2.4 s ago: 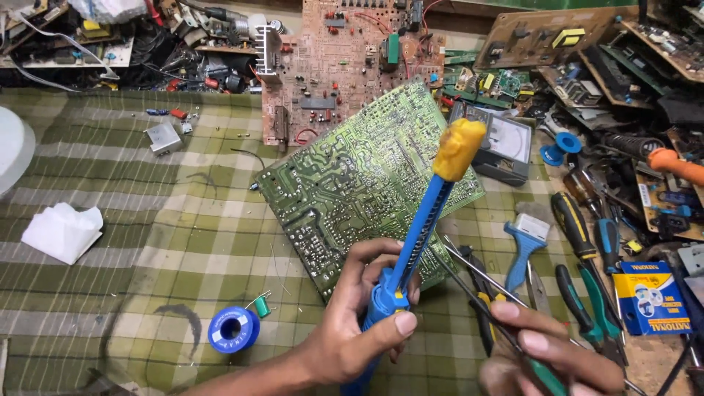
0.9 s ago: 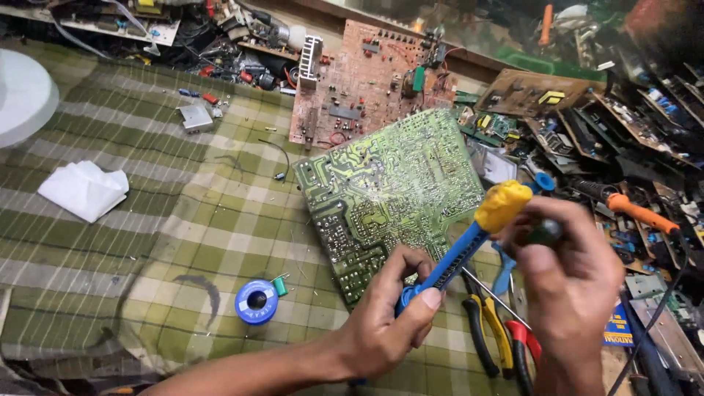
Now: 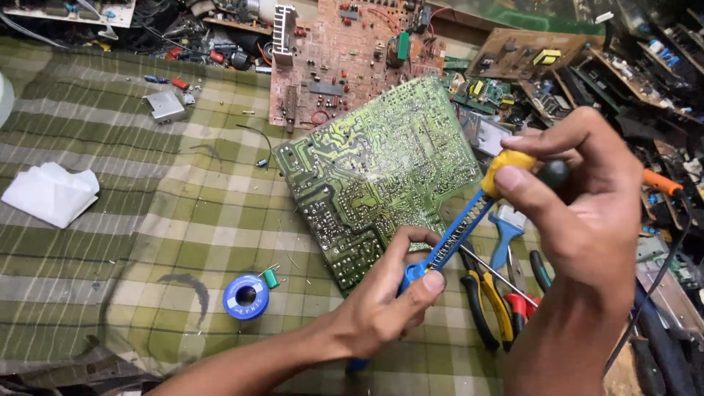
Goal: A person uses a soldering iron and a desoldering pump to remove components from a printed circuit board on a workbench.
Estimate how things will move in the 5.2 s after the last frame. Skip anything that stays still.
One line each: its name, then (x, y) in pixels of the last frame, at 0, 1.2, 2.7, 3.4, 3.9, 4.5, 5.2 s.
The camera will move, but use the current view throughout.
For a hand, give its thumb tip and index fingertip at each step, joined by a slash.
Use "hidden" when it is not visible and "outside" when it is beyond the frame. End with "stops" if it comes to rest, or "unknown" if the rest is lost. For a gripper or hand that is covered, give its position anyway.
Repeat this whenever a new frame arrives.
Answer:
blue and yellow desoldering pump: (424, 275) (471, 310) outside outside outside outside outside
small green-handled screwdriver: (552, 174) (493, 236) stops
left hand: (437, 278)/(441, 251) (436, 330)/(449, 300) outside outside outside outside outside
right hand: (502, 165)/(530, 154) (679, 342)/(642, 283) outside outside outside outside outside

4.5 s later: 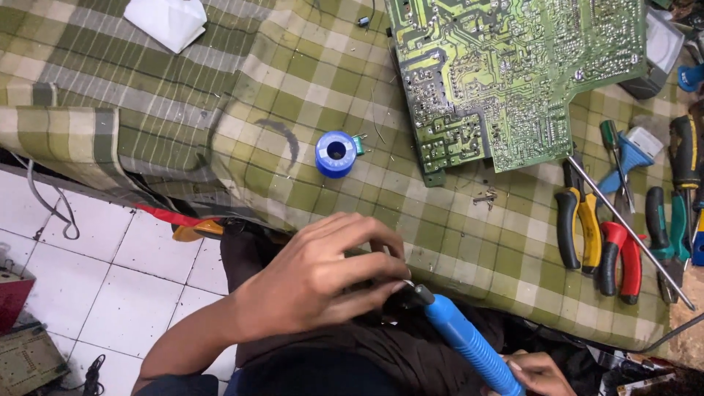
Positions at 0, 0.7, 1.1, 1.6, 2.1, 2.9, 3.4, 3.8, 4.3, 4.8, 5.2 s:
blue and yellow desoldering pump: (489, 365) (481, 369) (407, 226) (253, 231) (224, 239) (243, 236) (252, 243) (238, 249) (232, 251) (251, 247) (261, 215)
large green circuit board with brown component side: (506, 68) (506, 68) (506, 68) (512, 44) outside outside outside outside outside outside outside
left hand: (403, 285)/(404, 270) (450, 335)/(454, 331) (403, 269)/(403, 231) (263, 257)/(280, 240) (231, 257)/(252, 247) (248, 251)/(269, 244) (256, 258)/(279, 253) (244, 266)/(264, 258) (237, 265)/(260, 259) (257, 260)/(276, 255) (265, 235)/(288, 226)
right hand: (509, 366)/(498, 378) (476, 385)/(482, 348) (630, 317)/(634, 303) (488, 158)/(489, 156) outside outside unknown

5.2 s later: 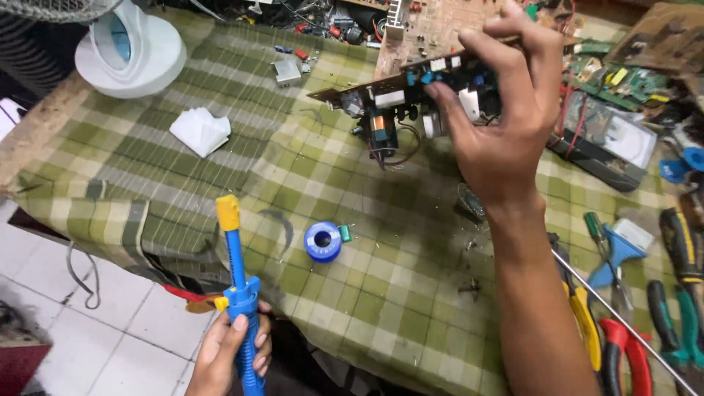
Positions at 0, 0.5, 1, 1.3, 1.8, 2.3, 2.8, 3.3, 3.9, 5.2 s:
blue and yellow desoldering pump: (242, 299) (260, 197) (286, 52) (299, 59) (297, 76) (299, 70) (303, 54) (294, 54) (290, 54) (288, 54)
large green circuit board with brown component side: (435, 93) (416, 75) (419, 68) (437, 72) (432, 78) (425, 72) (422, 62) (418, 67) (422, 144) (422, 153)
left hand: (243, 320)/(267, 310) (272, 219)/(286, 209) (296, 30)/(304, 29) (308, 62)/(312, 58) (307, 66)/(307, 54) (309, 60)/(312, 56) (315, 68)/(316, 59) (302, 67)/(308, 60) (302, 66)/(305, 58) (299, 64)/(300, 58)
right hand: (433, 72)/(465, 35) (443, 83)/(449, 12) (462, 85)/(483, 0) (484, 74)/(503, 48) (478, 80)/(492, 54) (472, 78)/(492, 30) (449, 90)/(521, 10) (449, 78)/(504, 4) (466, 203)/(502, 164) (430, 197)/(428, 187)

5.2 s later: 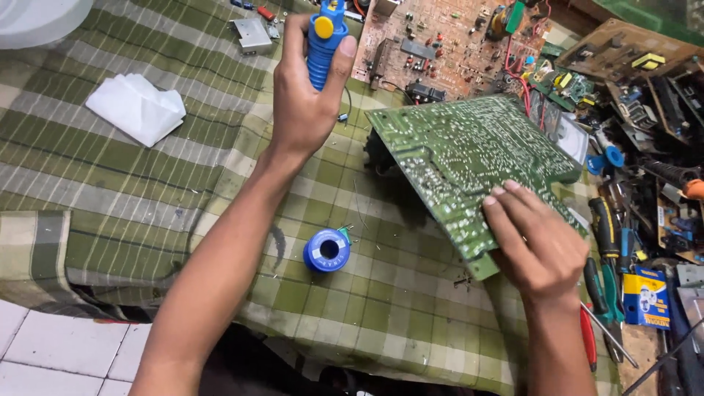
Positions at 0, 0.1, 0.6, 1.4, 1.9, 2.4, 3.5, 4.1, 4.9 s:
blue and yellow desoldering pump: (327, 31) (323, 29) (324, 24) (336, 38) (339, 41) (343, 37) (338, 62) (358, 28) (347, 20)
large green circuit board with brown component side: (479, 165) (470, 151) (585, 112) (609, 138) (594, 133) (582, 129) (592, 118) (623, 131) (546, 154)
left hand: (350, 48)/(335, 36) (346, 45)/(331, 36) (348, 38)/(331, 33) (357, 44)/(340, 23) (340, 43)/(333, 10) (335, 41)/(336, 47) (321, 91)/(326, 68) (389, 41)/(359, 49) (379, 31)/(348, 41)
right hand: (488, 214)/(485, 203) (504, 194)/(519, 176) (625, 163)/(654, 188) (685, 180)/(695, 186) unknown

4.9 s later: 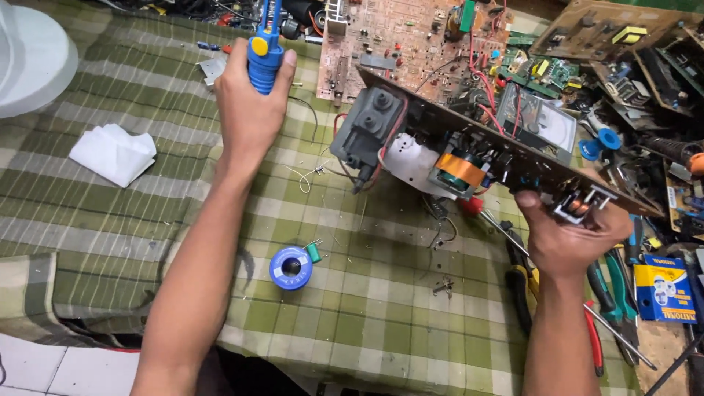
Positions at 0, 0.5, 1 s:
blue and yellow desoldering pump: (264, 49) (271, 57) (306, 77)
large green circuit board with brown component side: (484, 148) (506, 142) (488, 178)
left hand: (295, 55)/(271, 68) (301, 60)/(279, 71) (345, 116)/(327, 94)
right hand: (528, 184)/(544, 201) (546, 186)/(580, 184) (538, 206)/(552, 181)

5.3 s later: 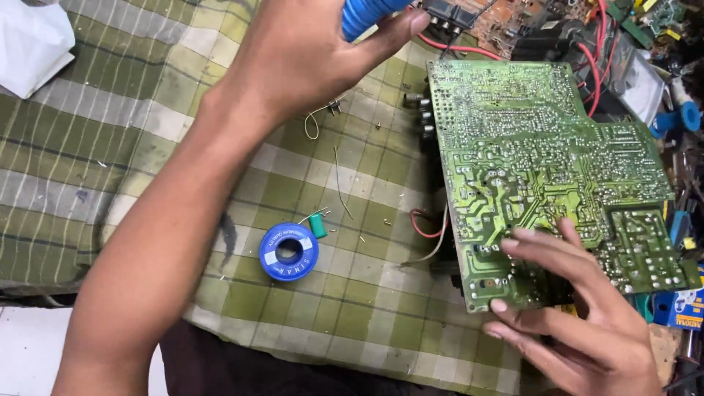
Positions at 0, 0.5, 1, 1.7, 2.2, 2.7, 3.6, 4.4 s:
blue and yellow desoldering pump: hidden hidden outside outside outside outside (376, 6) (323, 52)
large green circuit board with brown component side: (544, 181) (544, 184) (549, 187) (552, 193) (578, 199) (565, 177) (471, 150) (484, 149)
right hand: (484, 329)/(498, 315) (456, 324)/(500, 278) outside (689, 315)/(656, 252) outside/(689, 287) outside (666, 162)/(623, 156) (703, 196)/outside

